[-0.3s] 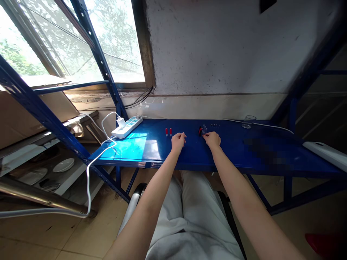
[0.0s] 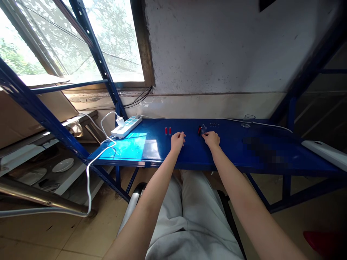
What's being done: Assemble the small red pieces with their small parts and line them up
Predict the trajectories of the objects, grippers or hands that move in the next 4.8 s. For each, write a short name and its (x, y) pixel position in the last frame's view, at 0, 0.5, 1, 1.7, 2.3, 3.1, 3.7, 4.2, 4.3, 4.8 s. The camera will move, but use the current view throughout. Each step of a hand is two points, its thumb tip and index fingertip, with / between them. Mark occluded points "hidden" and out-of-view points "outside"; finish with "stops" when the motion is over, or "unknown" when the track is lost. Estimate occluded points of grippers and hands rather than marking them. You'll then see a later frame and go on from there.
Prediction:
small red piece with metal tip: (170, 131) (170, 131) (169, 129) (182, 133) (185, 135) (186, 136) (187, 134) (188, 136) (189, 137) (193, 136)
small red-handled screwdriver: (207, 134) (207, 133) (203, 134) (197, 136) hidden hidden (194, 136) (193, 139) (193, 139) (197, 138)
left hand: (183, 132)/(186, 137) (185, 135)/(184, 133) (173, 133)/(170, 125) (181, 130)/(182, 132) (183, 133)/(185, 134) (184, 133)/(186, 134) (185, 133)/(186, 134) (187, 135)/(188, 135) (187, 135)/(189, 135) (184, 134)/(185, 134)
right hand: (203, 135)/(204, 136) (204, 131)/(204, 134) (198, 132)/(197, 137) (193, 135)/(194, 138) (190, 136)/(190, 139) (190, 135)/(191, 140) (192, 134)/(191, 135) (188, 138)/(186, 138) (188, 138)/(187, 139) (192, 138)/(193, 138)

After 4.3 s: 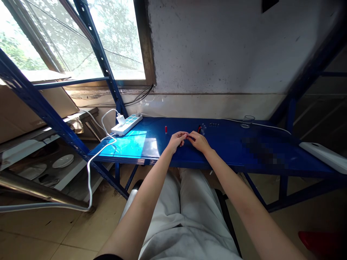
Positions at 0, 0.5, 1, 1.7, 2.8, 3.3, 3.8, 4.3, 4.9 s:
small red piece with metal tip: (188, 136) (193, 135) (202, 134) stops
small red-handled screwdriver: (192, 138) (196, 137) (205, 136) (204, 136) (207, 136) (206, 136) (207, 135) (211, 132) (212, 132)
left hand: (187, 134)/(188, 134) (184, 133)/(184, 133) (184, 133)/(185, 135) (184, 134)/(185, 135) (184, 134)/(186, 136) (182, 133)/(183, 134) (184, 134)/(185, 137) (176, 125)/(177, 121) (165, 130)/(169, 124)
right hand: (188, 137)/(186, 138) (191, 137)/(192, 137) (201, 136)/(202, 138) (199, 136)/(201, 138) (203, 136)/(204, 140) (203, 136)/(204, 139) (205, 135)/(206, 134) (210, 132)/(208, 131) (211, 131)/(209, 131)

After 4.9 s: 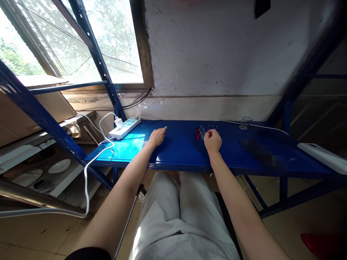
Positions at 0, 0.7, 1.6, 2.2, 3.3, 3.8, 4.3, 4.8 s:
small red piece with metal tip: hidden (171, 128) (183, 137) (182, 136) (176, 135) (183, 138) (186, 139) (200, 139)
small red-handled screwdriver: (210, 134) (203, 136) (195, 137) (190, 138) (188, 137) (189, 140) (190, 141) (203, 141)
left hand: (164, 133)/(167, 127) (168, 127)/(170, 127) (181, 135)/(182, 136) (180, 134)/(181, 135) (174, 131)/(175, 134) (183, 136)/(183, 137) (185, 138)/(184, 139) (180, 135)/(182, 137)
right hand: (209, 134)/(207, 133) (201, 134)/(198, 133) (188, 138)/(188, 141) (187, 139)/(187, 135) (188, 138)/(186, 135) (186, 140)/(184, 137) (185, 141)/(184, 141) (196, 141)/(198, 142)

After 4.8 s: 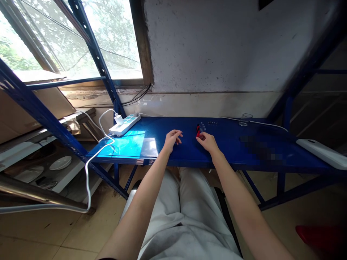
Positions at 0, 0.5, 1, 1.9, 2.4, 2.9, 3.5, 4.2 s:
small red piece with metal tip: (200, 136) (200, 136) (199, 136) (198, 136) (197, 135) (191, 132) (192, 134) (195, 133)
left hand: (181, 131)/(182, 134) (183, 133)/(184, 136) (183, 133)/(184, 136) (198, 140)/(202, 131) (195, 135)/(197, 135) (188, 133)/(189, 132) (189, 134)/(189, 133) (192, 135)/(194, 129)
right hand: (196, 137)/(198, 139) (199, 138)/(200, 139) (202, 137)/(205, 140) (203, 138)/(207, 139) (204, 138)/(207, 139) (203, 138)/(204, 139) (198, 139)/(200, 141) (197, 139)/(199, 141)

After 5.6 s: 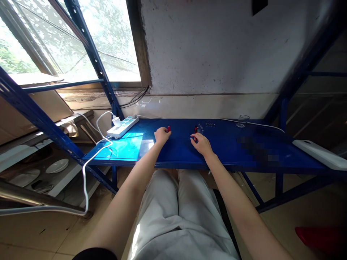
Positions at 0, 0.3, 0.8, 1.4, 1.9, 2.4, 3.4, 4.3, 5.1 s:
small red piece with metal tip: (169, 129) (160, 131) stops
small red-handled screwdriver: (194, 139) (195, 139) (197, 138) (209, 135) hidden hidden (198, 139) stops
left hand: (171, 131)/(169, 133) (162, 134)/(161, 135) (162, 135)/(160, 136) (185, 136)/(185, 134) (197, 139)/(199, 129) (194, 137)/(196, 135) (190, 134)/(189, 133) (191, 134)/(192, 128) (193, 136)/(193, 135)
right hand: (192, 138)/(190, 137) (193, 138)/(190, 138) (195, 137)/(192, 137) (207, 137)/(208, 134) (201, 139)/(203, 138) (200, 138)/(203, 137) (197, 138)/(197, 141) stops

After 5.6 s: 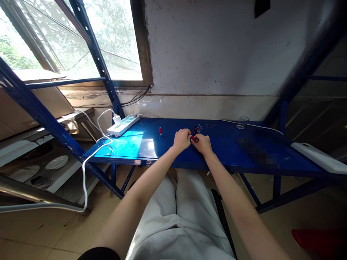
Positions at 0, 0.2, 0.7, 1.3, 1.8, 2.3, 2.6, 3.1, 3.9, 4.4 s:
small red piece with metal tip: (191, 137) (189, 135) (168, 128) (164, 131) stops
small black piece: hidden hidden hidden hidden hidden hidden hidden (195, 133) (190, 134) (186, 134)
small red-handled screwdriver: (196, 139) (195, 139) (195, 140) (195, 140) (195, 140) (195, 139) (197, 138) (212, 134) (212, 134) (214, 130)
left hand: (189, 136)/(191, 136) (186, 132)/(188, 133) (166, 124)/(168, 125) (162, 127)/(164, 128) (161, 127)/(164, 128) (161, 127)/(164, 128) (163, 128)/(165, 127) (188, 135)/(192, 126) (195, 135)/(196, 133) (185, 134)/(184, 133)
right hand: (193, 139)/(194, 142) (191, 138)/(192, 139) (191, 138)/(191, 140) (191, 138)/(192, 141) (190, 138)/(192, 140) (190, 138)/(192, 141) (193, 136)/(194, 140) (212, 130)/(208, 132) (211, 130)/(207, 133) (213, 127)/(209, 128)

